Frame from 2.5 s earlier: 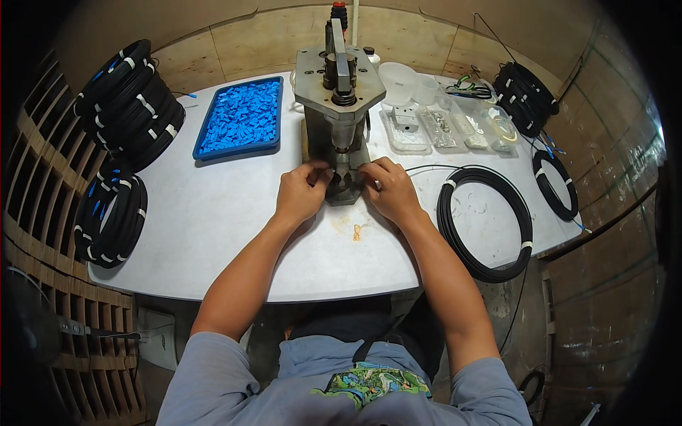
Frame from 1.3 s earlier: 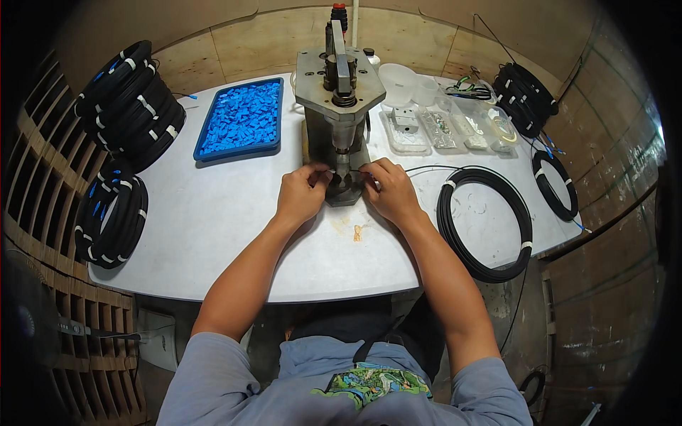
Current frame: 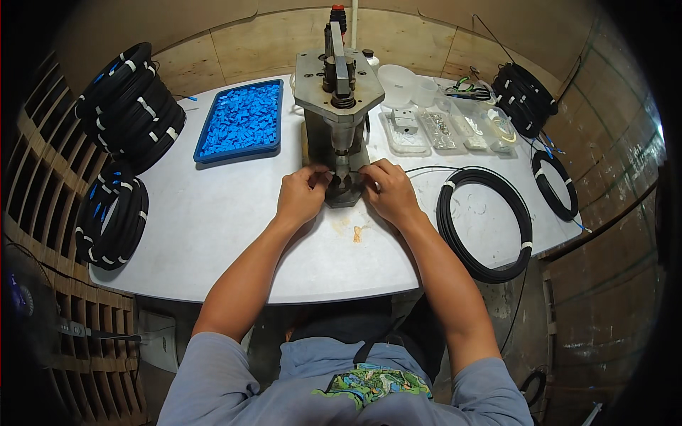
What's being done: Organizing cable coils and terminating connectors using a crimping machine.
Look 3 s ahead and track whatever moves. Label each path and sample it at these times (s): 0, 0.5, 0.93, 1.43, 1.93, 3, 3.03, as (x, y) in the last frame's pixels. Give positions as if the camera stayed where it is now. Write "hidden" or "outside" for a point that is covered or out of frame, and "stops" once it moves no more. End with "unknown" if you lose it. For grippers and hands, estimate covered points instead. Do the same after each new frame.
black cable with metal connector: (353, 171) (353, 172) (352, 171) (352, 171) (351, 173) (351, 185) (351, 185)

